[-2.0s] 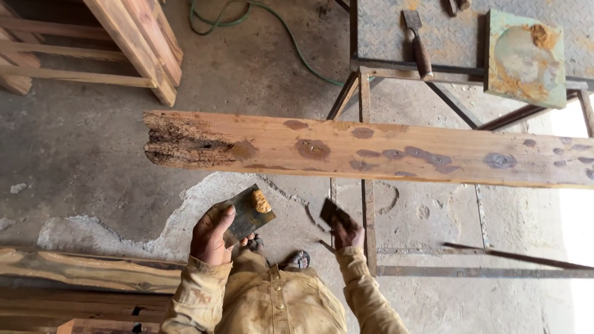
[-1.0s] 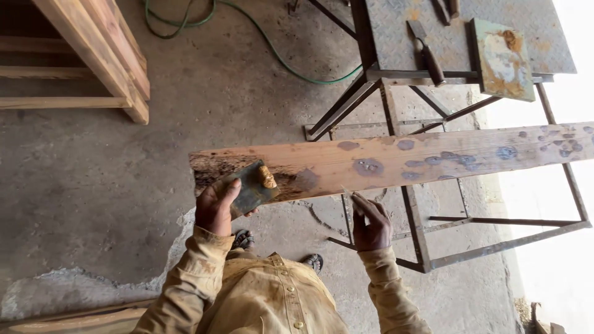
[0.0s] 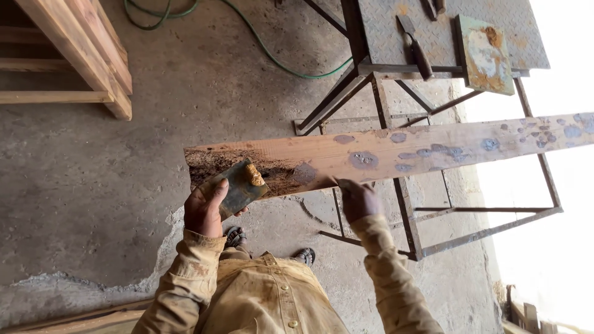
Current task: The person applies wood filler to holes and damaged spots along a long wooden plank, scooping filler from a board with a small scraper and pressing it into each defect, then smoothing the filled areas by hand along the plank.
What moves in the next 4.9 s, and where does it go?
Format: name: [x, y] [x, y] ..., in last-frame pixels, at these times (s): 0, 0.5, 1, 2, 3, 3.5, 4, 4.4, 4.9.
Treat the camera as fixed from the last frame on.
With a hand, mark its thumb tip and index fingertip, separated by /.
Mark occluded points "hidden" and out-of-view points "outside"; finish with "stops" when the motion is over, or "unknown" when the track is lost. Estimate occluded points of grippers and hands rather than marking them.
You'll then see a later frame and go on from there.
large metal scraper plate with filler: [239, 187] [235, 200] [266, 196] [238, 202] [240, 197] [243, 197] [251, 196] [272, 194] [263, 186]
small dark metal scraper: [338, 183] [301, 179] [304, 201] [316, 200] [306, 180] [310, 184] [326, 199] [299, 205] [355, 179]
left hand: [223, 182]/[233, 178] [220, 198]/[224, 192] [255, 191]/[259, 187] [226, 201]/[229, 197] [228, 193]/[230, 189] [232, 194]/[234, 191] [241, 193]/[247, 195] [264, 190]/[267, 188] [253, 179]/[256, 176]
right hand: [342, 188]/[340, 185] [308, 190]/[300, 175] [322, 209]/[308, 199] [323, 204]/[313, 194] [313, 182]/[301, 172] [315, 188]/[307, 175] [332, 213]/[320, 198] [311, 213]/[299, 199] [361, 192]/[356, 178]

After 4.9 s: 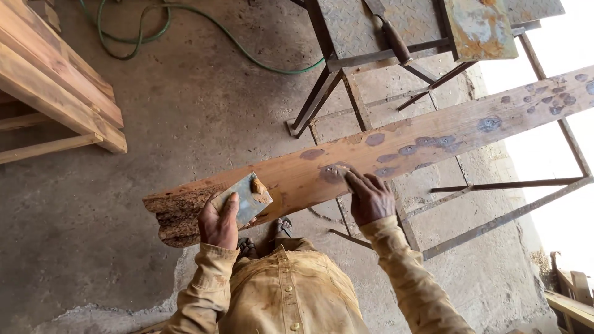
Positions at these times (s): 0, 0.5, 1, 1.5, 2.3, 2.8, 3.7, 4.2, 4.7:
large metal scraper plate with filler: [246, 199] [245, 202] [241, 202] [242, 204] [233, 208] [238, 197] [249, 200] [248, 201] [238, 206]
small dark metal scraper: [344, 173] [348, 170] [339, 175] [325, 195] [319, 167] [328, 165] [358, 181] [367, 179] [363, 157]
left hand: [234, 195]/[239, 189] [231, 200]/[234, 195] [228, 200]/[233, 196] [229, 202]/[233, 197] [220, 207]/[224, 202] [227, 195]/[228, 192] [238, 194]/[240, 193] [236, 195]/[238, 191] [225, 204]/[227, 203]
right hand: [353, 186]/[346, 172] [356, 176]/[352, 169] [347, 187]/[340, 177] [333, 199]/[323, 189] [327, 173]/[320, 161] [339, 175]/[329, 165] [374, 194]/[360, 186] [380, 184]/[370, 176] [374, 163]/[366, 157]

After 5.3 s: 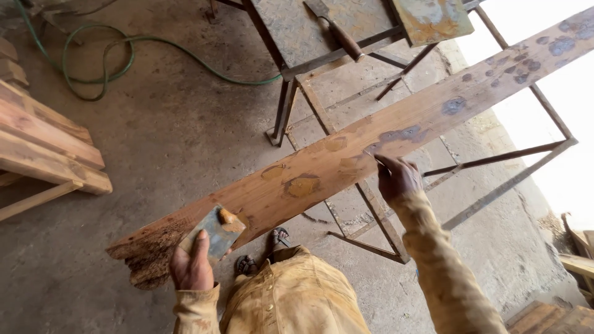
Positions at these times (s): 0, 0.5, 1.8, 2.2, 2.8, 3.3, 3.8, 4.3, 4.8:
large metal scraper plate with filler: [216, 232] [264, 210] [234, 219] [234, 217] [239, 217] [238, 220] [236, 219] [239, 216] [241, 218]
small dark metal scraper: [374, 157] [296, 212] [380, 160] [350, 168] [393, 169] [382, 147] [394, 143] [408, 139] [370, 160]
left hand: [202, 229]/[211, 225] [253, 208]/[255, 200] [221, 216]/[224, 214] [221, 215]/[223, 211] [227, 214]/[227, 208] [226, 217]/[227, 212] [223, 217]/[225, 213] [228, 214]/[229, 212] [228, 216]/[230, 215]
right hand: [382, 164]/[376, 156] [322, 219]/[292, 207] [390, 167]/[378, 163] [361, 176]/[349, 167] [399, 179]/[396, 168] [392, 153]/[386, 143] [408, 151]/[401, 140] [422, 143]/[415, 137] [380, 170]/[374, 155]

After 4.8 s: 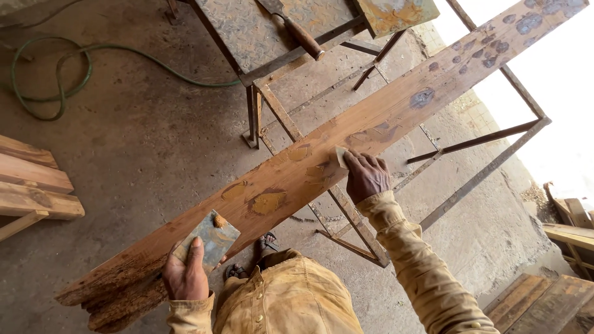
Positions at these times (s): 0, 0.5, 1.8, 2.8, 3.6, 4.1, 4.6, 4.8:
large metal scraper plate with filler: [212, 238] [210, 249] [351, 305] [410, 213] [374, 238] [379, 228] [383, 222] [383, 218]
small dark metal scraper: [342, 157] [283, 213] [388, 309] [456, 173] [406, 97] [406, 92] [408, 101] [414, 116]
left hand: [196, 240]/[200, 236] [195, 251]/[195, 243] [346, 304]/[342, 298] [406, 209]/[401, 206] [370, 242]/[362, 239] [375, 233]/[365, 231] [378, 227]/[368, 227] [381, 223]/[370, 222]
right hand: [353, 166]/[345, 152] [285, 218]/[272, 204] [400, 312]/[381, 311] [466, 178]/[457, 172] [416, 100]/[405, 90] [421, 95]/[408, 92] [420, 101]/[404, 96] [429, 114]/[411, 109]

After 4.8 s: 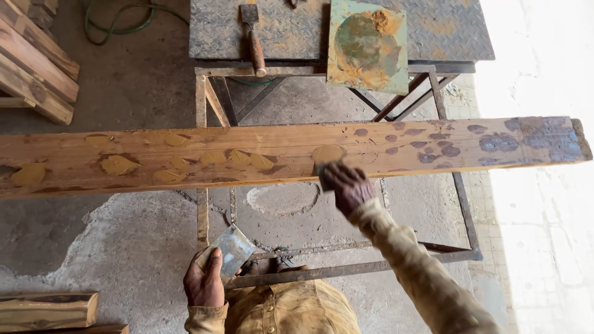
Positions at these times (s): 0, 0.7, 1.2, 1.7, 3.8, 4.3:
large metal scraper plate with filler: [229, 250] [227, 253] [231, 249] [236, 254] [258, 326] [280, 294]
small dark metal scraper: [326, 175] [305, 169] [345, 174] [313, 198] [333, 259] [452, 165]
left hand: [216, 251]/[217, 247] [213, 253]/[213, 248] [218, 250]/[221, 248] [227, 255]/[227, 249] [251, 333]/[259, 327] [269, 301]/[266, 296]
right hand: [342, 182]/[327, 166] [314, 171]/[301, 167] [357, 183]/[341, 173] [324, 202]/[321, 194] [346, 253]/[338, 249] [452, 167]/[450, 153]

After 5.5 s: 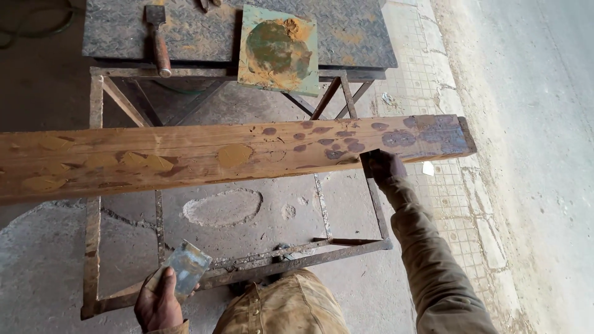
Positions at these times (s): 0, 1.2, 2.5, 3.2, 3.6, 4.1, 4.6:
large metal scraper plate with filler: [184, 269] [221, 263] [220, 266] [214, 269] [213, 267] [218, 266] [213, 265]
small dark metal scraper: [370, 162] [328, 162] [328, 155] [316, 151] [306, 136] [297, 151] [301, 169]
left hand: [170, 270]/[172, 268] [208, 265]/[207, 263] [208, 270]/[204, 269] [201, 272]/[199, 272] [199, 273]/[198, 272] [205, 271]/[204, 271] [201, 270]/[200, 268]
right hand: [370, 157]/[369, 157] [334, 171]/[325, 161] [334, 158]/[323, 154] [326, 154]/[313, 145] [314, 149]/[303, 136] [306, 160]/[295, 147] [309, 175]/[298, 162]

